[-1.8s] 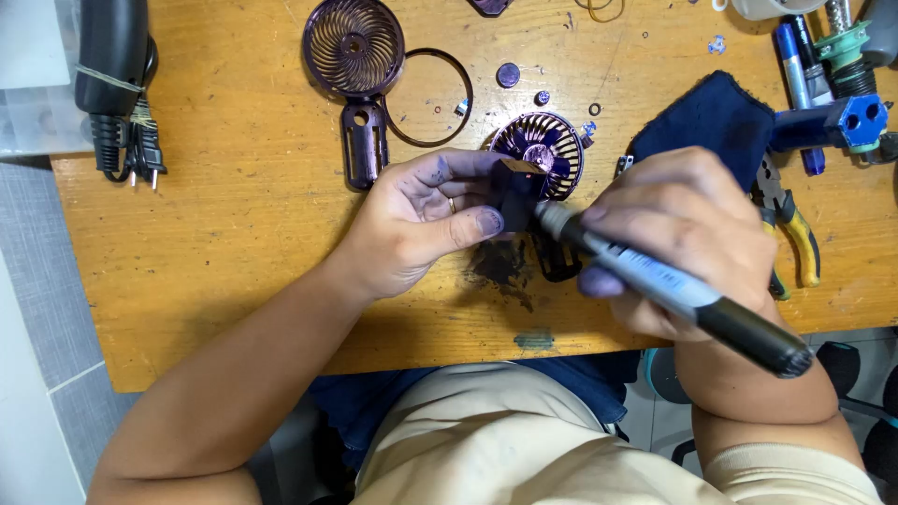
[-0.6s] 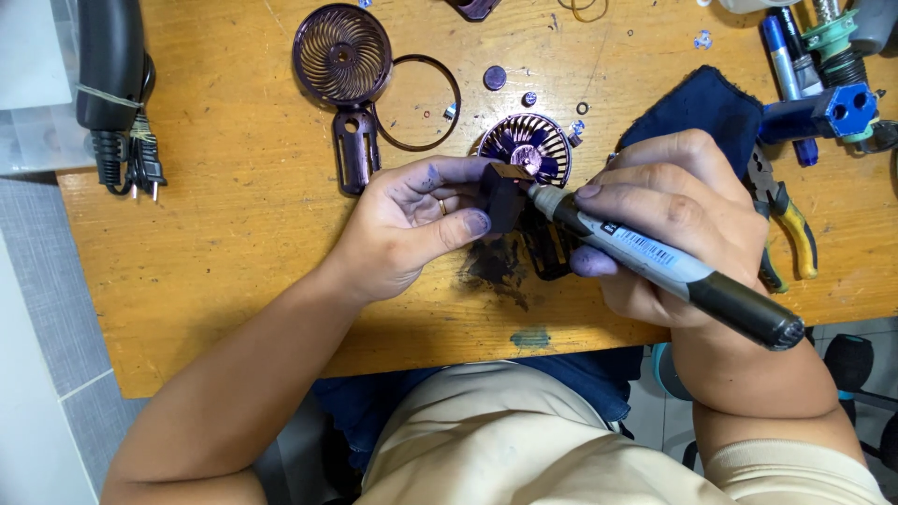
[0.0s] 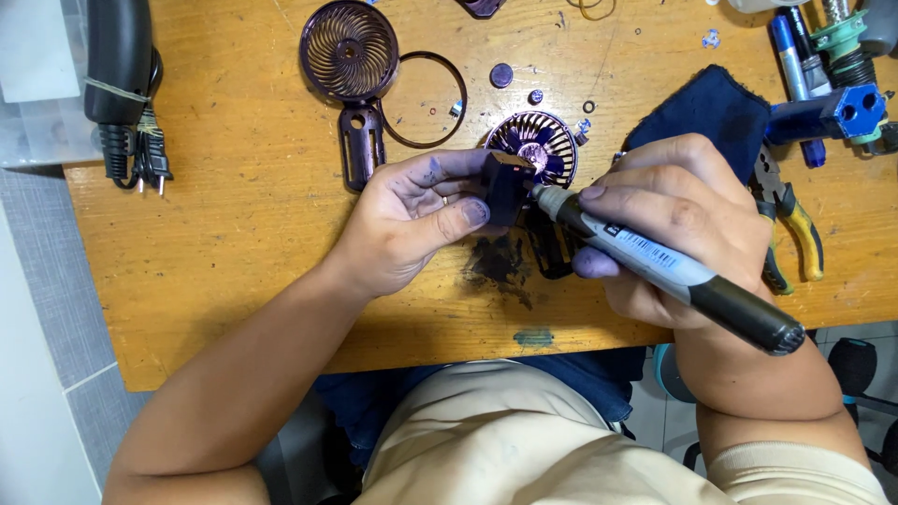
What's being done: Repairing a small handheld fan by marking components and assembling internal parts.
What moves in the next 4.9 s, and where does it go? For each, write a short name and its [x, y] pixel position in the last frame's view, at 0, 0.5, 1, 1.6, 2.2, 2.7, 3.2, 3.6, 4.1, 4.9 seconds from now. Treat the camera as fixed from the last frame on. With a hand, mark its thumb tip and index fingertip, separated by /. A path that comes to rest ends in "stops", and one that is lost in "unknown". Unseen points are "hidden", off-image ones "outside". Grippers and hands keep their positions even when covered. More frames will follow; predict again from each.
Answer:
black and grey marker: [665, 268] [655, 280] [645, 292] [662, 284] [664, 278] [663, 283] [669, 276] [661, 282] [664, 282] outside
dark purple rectangular battery housing: [507, 188] [501, 190] [501, 190] [506, 192] [508, 200] [509, 202] [509, 207] [513, 210] [511, 215] [504, 204]
left hand: [481, 216]/[494, 161] [473, 203]/[491, 139] [473, 201]/[492, 135] [476, 207]/[496, 137] [478, 216]/[500, 144] [478, 217]/[500, 147] [482, 222]/[505, 148] [482, 224]/[505, 151] [483, 229]/[507, 151] [482, 223]/[503, 142]
right hand: [581, 253]/[590, 192] [576, 274]/[576, 214] [567, 306]/[558, 238] [580, 286]/[580, 222] [576, 269]/[584, 213] [576, 272]/[582, 219] [582, 267]/[589, 209] [583, 273]/[587, 214] [578, 276]/[588, 212] outside

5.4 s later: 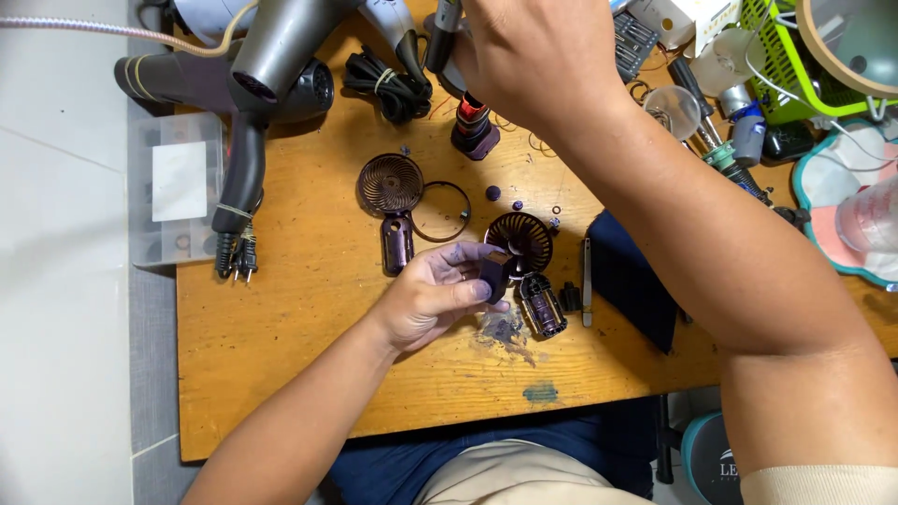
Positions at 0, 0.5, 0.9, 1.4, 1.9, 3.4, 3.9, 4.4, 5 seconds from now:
black and grey marker: [519, 97] [547, 71] [626, 278] [607, 306] [601, 313] [625, 300] [629, 282] [618, 296] [614, 298]
left hand: [484, 293]/[495, 254] [476, 282]/[486, 241] [468, 276]/[491, 249] [482, 289]/[504, 263] [481, 285]/[503, 256] [483, 287]/[505, 255] stops

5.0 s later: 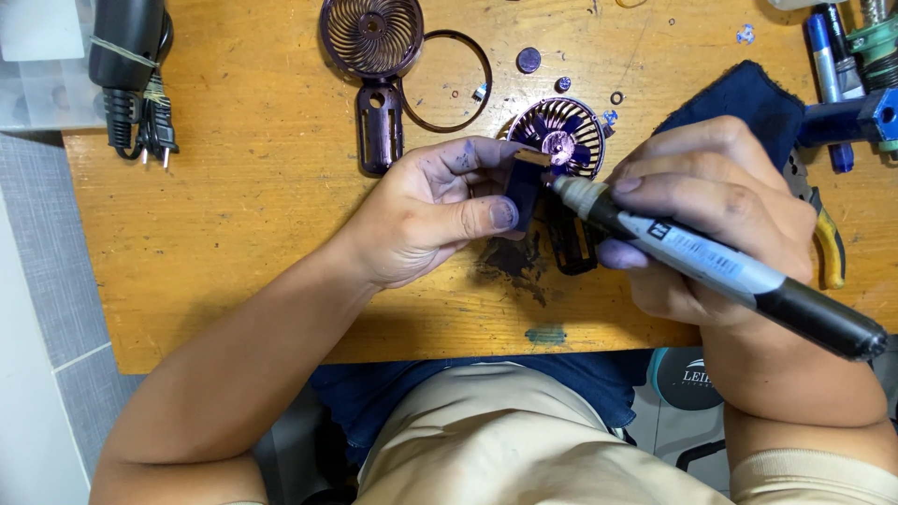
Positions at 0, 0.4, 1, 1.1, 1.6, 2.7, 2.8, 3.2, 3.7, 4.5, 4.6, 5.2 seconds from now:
black and grey marker: [716, 265] [713, 292] [614, 213] [587, 209] [614, 214] [727, 259] [720, 271] [722, 257] [709, 278] [694, 291] [705, 289] [714, 290]
dark purple rectangular battery housing: [523, 192] [522, 184] [521, 186] [525, 187] [534, 208] [524, 195] [525, 193] [526, 189] [525, 190] [523, 179] [524, 181] [523, 187]
left hand: [507, 215]/[525, 159] [503, 208]/[521, 151] [508, 196]/[514, 159] [510, 200]/[513, 161] [492, 200]/[537, 165] [506, 206]/[528, 166] [508, 205]/[530, 163] [509, 205]/[532, 157] [510, 202]/[532, 157] [499, 186]/[532, 161] [500, 190]/[533, 164] [498, 195]/[535, 166]
right hand: [599, 235]/[622, 189] [597, 281]/[598, 224] [542, 252]/[576, 195] [523, 255]/[551, 186] [536, 256]/[586, 191] [620, 260]/[616, 183] [619, 262]/[612, 188] [617, 244]/[616, 178] [610, 261]/[605, 198] [591, 305]/[570, 234] [600, 287]/[586, 219] [606, 290]/[593, 217]

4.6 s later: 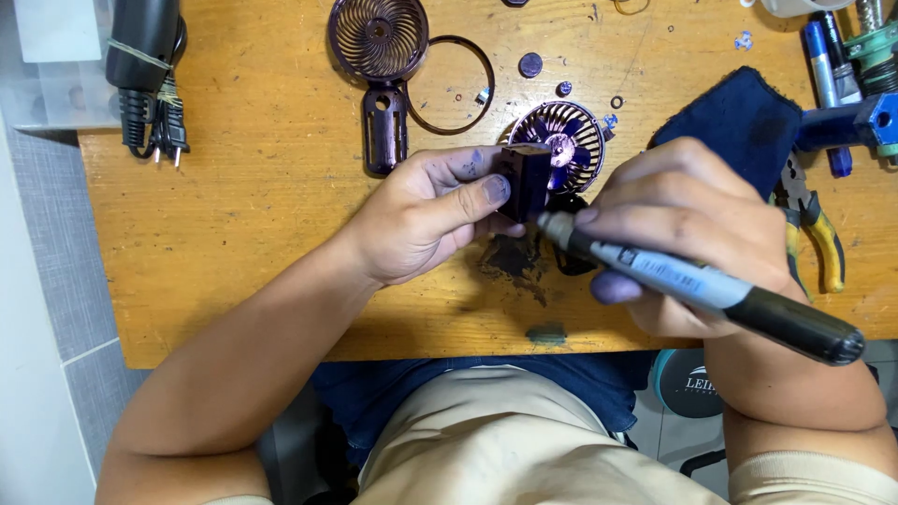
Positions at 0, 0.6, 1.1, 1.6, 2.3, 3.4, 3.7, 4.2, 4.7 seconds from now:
black and grey marker: [699, 285] [708, 286] [690, 293] [706, 272] [710, 288] [699, 279] [698, 286] [707, 269] [718, 269]
dark purple rectangular battery housing: [525, 182] [524, 188] [526, 189] [528, 193] [527, 189] [529, 196] stops
left hand: [501, 191]/[534, 166] [499, 195]/[536, 167] [500, 196]/[538, 168] [500, 200]/[540, 163] [499, 197]/[538, 176] [504, 206]/[544, 168] stops
right hand: [597, 283]/[585, 218] [603, 286]/[591, 216] [593, 299]/[575, 229] [601, 269]/[597, 202] [603, 298]/[586, 224] [593, 275]/[598, 200] [592, 270]/[605, 197] [594, 259]/[618, 179] [608, 250]/[626, 183]

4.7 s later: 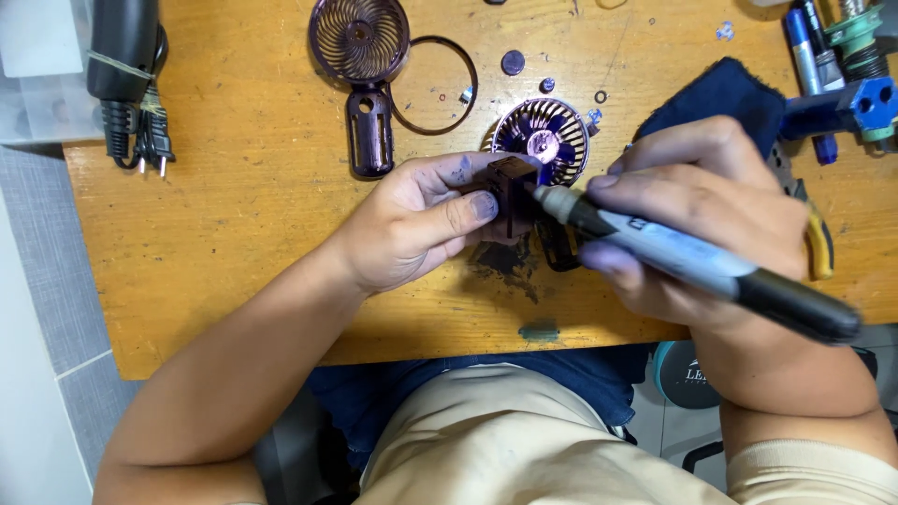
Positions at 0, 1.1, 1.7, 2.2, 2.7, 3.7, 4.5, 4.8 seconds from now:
black and grey marker: [693, 262] [602, 275] [589, 235] [613, 262] [582, 233] [625, 287] [731, 220] [810, 369]
dark purple rectangular battery housing: [511, 198] [552, 254] [553, 241] [566, 250] [551, 239] [558, 246] stops
dark blue cloth: [721, 98] [721, 98] [721, 98] [721, 98] [721, 98] [721, 98] [697, 190] [720, 309]
left hand: [489, 208]/[524, 165] [557, 277]/[546, 239] [469, 292]/[476, 251] [478, 303]/[481, 260] [477, 301]/[481, 258] [435, 410]/[465, 356] [380, 366]/[467, 305] [485, 363]/[514, 297]
right hand: [587, 247]/[602, 180] [576, 291]/[571, 261] [574, 268]/[568, 226] [589, 274]/[594, 268] [566, 275]/[562, 228] [590, 304]/[620, 271] [709, 226]/[717, 194] [792, 342]/[767, 336]

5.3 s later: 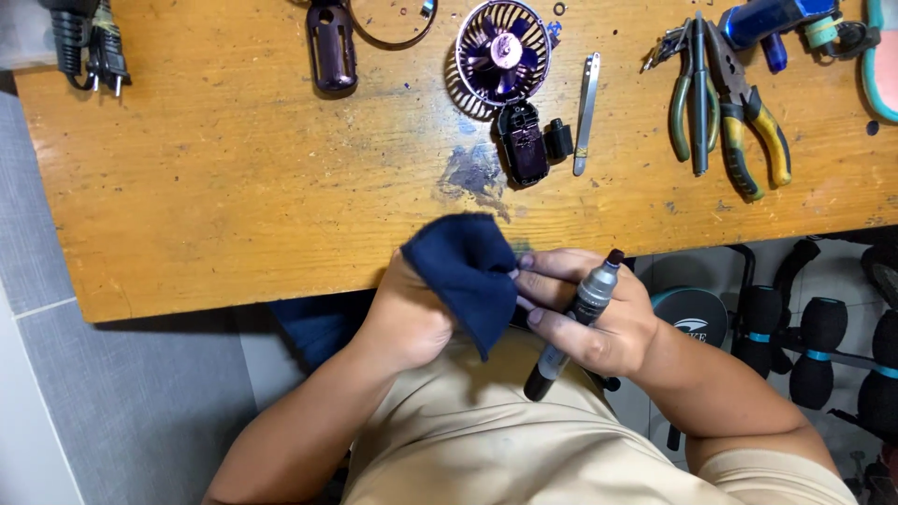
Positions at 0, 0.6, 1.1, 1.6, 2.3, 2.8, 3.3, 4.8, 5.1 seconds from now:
black and grey marker: [575, 325] [566, 311] [602, 263] [644, 143] [549, 167] [601, 146] [549, 15] [644, 2] [627, 24]
dark purple rectangular battery housing: [526, 154] [526, 154] [526, 154] [526, 154] [507, 168] [488, 175] stops
dark blue cloth: [466, 274] [447, 259] [489, 271] [404, 244] [359, 211] [404, 188] [384, 181] stops
purple fan body with blades: [507, 74] [507, 74] [507, 74] [507, 74] [499, 84] [475, 93] stops
small shiny purple metal piece: [553, 42] [553, 42] [553, 42] [553, 42] [553, 42] [553, 42] hidden [458, 129] [442, 120]
left hand: [513, 289]/[507, 267] [496, 276]/[493, 277] [497, 263]/[498, 245] [417, 234]/[381, 255] [341, 170]/[306, 161] [401, 178]/[390, 150] [375, 7]/[409, 18] [463, 112]/[460, 93] [451, 92]/[445, 67]
right hand: [522, 315]/[523, 318] [516, 292]/[519, 298] [558, 281]/[575, 240] [594, 151]/[608, 122] [489, 203]/[519, 147] [521, 189]/[562, 122] [545, 21]/outside [654, 14]/outside [608, 42]/[611, 9]

